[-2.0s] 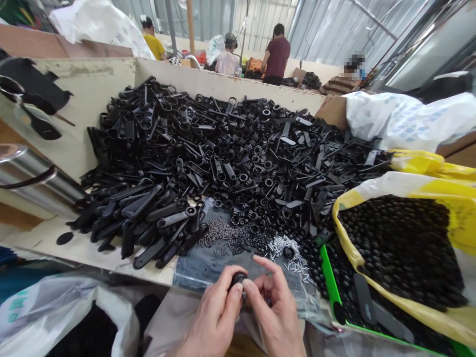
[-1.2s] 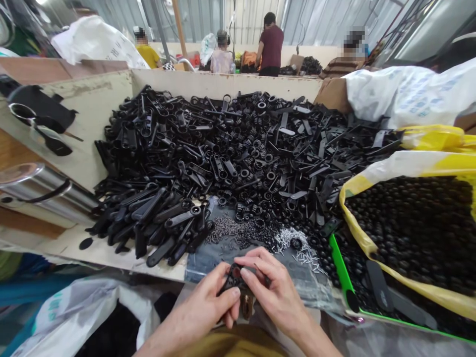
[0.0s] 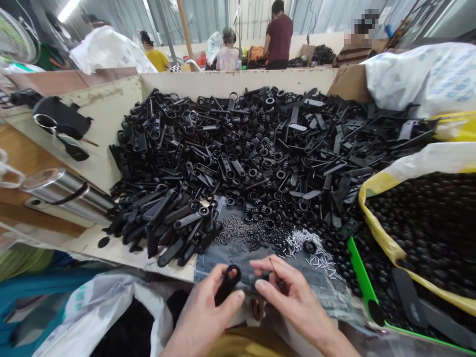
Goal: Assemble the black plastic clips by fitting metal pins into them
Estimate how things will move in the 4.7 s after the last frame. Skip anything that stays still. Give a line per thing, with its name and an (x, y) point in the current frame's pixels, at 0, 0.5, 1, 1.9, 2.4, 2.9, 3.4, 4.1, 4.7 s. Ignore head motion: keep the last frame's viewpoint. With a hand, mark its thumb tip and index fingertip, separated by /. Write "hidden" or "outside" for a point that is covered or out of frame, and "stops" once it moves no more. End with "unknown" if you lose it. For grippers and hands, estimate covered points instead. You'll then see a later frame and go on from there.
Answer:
black ring-ended clip body: (227, 284) (226, 259) (222, 260) (217, 264) (225, 263) (236, 264) (234, 265) (252, 277) (253, 272)
thin metal pick tool: (277, 278) (271, 274) (259, 262) (283, 247) (282, 251) (277, 256) (279, 268) (300, 279) hidden
left hand: (243, 286)/(240, 281) (226, 261)/(229, 268) (235, 258)/(232, 268) (236, 258)/(228, 272) (243, 255)/(240, 266) (252, 256)/(243, 271) (254, 258)/(248, 270) (265, 281)/(266, 269) (263, 285)/(259, 262)
right hand: (257, 279)/(249, 270) (255, 267)/(249, 275) (240, 259)/(240, 269) (266, 242)/(260, 244) (269, 244)/(266, 251) (256, 255)/(254, 259) (255, 264)/(251, 266) (275, 268)/(270, 269) (266, 272)/(259, 274)

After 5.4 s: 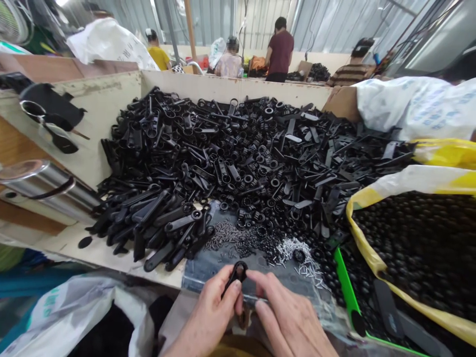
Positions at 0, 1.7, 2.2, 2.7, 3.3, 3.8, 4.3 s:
black ring-ended clip body: (234, 281) hidden (230, 248) (236, 263) (240, 264) (242, 264) (202, 238)
flat black clip lever: hidden hidden hidden (250, 278) (245, 280) (242, 274) hidden
thin metal pick tool: hidden hidden hidden hidden (271, 286) (281, 289) (271, 270)
right hand: (259, 298)/(243, 281) (313, 261)/(314, 268) (336, 218)/(337, 219) (260, 286)/(255, 291) (250, 285)/(244, 288) (255, 274)/(260, 276) (251, 273)/(247, 253)

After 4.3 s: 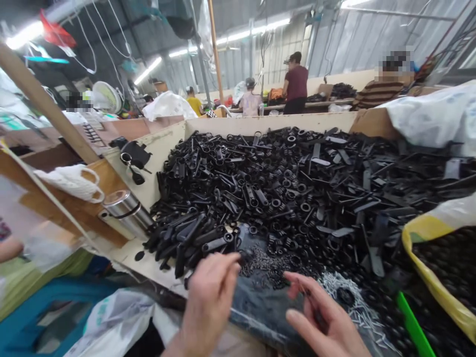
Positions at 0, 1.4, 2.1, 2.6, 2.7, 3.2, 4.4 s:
black ring-ended clip body: (238, 260) (215, 234) stops
black ring-ended clip body: hidden hidden (301, 298) (283, 333) (279, 319) (281, 320) (288, 324)
black plastic ring insert: hidden hidden (318, 273) (290, 324) (306, 309) (291, 311) (292, 320)
thin metal pick tool: (312, 306) hidden hidden hidden hidden hidden (323, 320)
left hand: (242, 264)/(247, 259) (286, 212)/(287, 215) (314, 310)/(321, 305) (297, 348)/(300, 324) (297, 339)/(295, 312) (292, 331)/(292, 307) (284, 328)/(297, 314)
right hand: (290, 305)/(283, 282) (312, 282)/(310, 285) (328, 273)/(309, 261) (292, 332)/(282, 302) (303, 320)/(293, 296) (294, 322)/(287, 299) (301, 319)/(292, 303)

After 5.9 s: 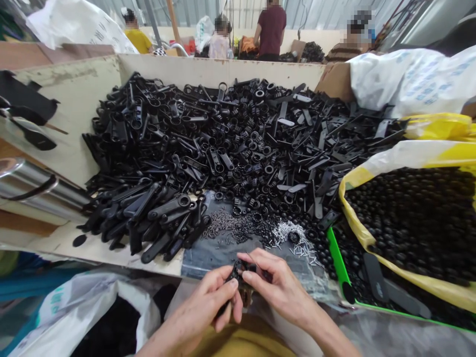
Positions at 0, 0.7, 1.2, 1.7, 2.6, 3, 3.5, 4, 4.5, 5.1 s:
black ring-ended clip body: (231, 284) (212, 249) (213, 251) (212, 252) (217, 253) (216, 260) (218, 306) (218, 338) (228, 316) (240, 291)
black plastic ring insert: (238, 268) (217, 243) (217, 243) (215, 243) (219, 243) (219, 248) (221, 290) (221, 322) (232, 294) (243, 275)
thin metal pick tool: (265, 275) (275, 266) (269, 249) (261, 251) (260, 249) (262, 257) (272, 333) (276, 330) (279, 327) (272, 320)
left hand: (241, 273)/(245, 276) (210, 249)/(212, 251) (221, 249)/(218, 257) (229, 247)/(220, 267) (233, 246)/(228, 259) (235, 253)/(234, 262) (237, 315)/(229, 310) outside/(223, 342) (250, 332)/(244, 306) (244, 316)/(248, 283)
right hand: (244, 270)/(234, 260) (264, 257)/(253, 254) (261, 240)/(254, 243) (258, 245)/(256, 253) (239, 249)/(238, 253) (240, 259)/(237, 260) (248, 313)/(236, 315) (247, 339)/(238, 345) (254, 311)/(245, 310) (245, 311)/(242, 305)

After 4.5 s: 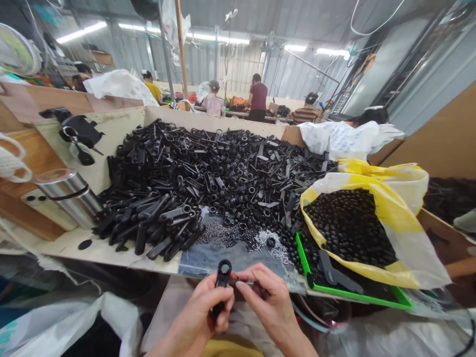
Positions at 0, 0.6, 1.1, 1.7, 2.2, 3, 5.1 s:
black ring-ended clip body: (222, 283) (230, 278) (225, 267) (223, 265) (222, 267) (205, 250) hidden
black plastic ring insert: (225, 268) (233, 266) (229, 260) (227, 259) (226, 260) (208, 245) hidden
left hand: (237, 286)/(233, 280) (233, 293)/(236, 273) (232, 269)/(231, 272) (228, 261)/(231, 266) (225, 266)/(224, 262) (211, 247)/(212, 254) unknown
right hand: (240, 280)/(234, 280) (234, 277)/(232, 278) (236, 272)/(226, 267) (241, 269)/(230, 271) (243, 280)/(228, 272) (256, 252)/(249, 257) unknown

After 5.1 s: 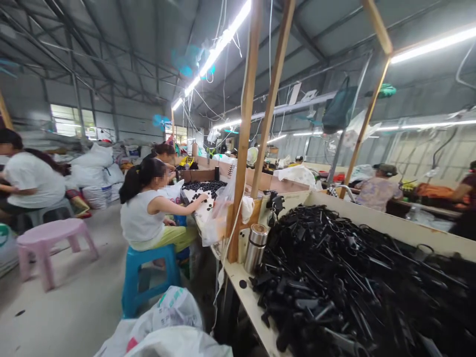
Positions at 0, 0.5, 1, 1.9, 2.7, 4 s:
black ring-ended clip body: hidden hidden outside outside outside (354, 335)
black plastic ring insert: hidden hidden outside outside outside (380, 347)

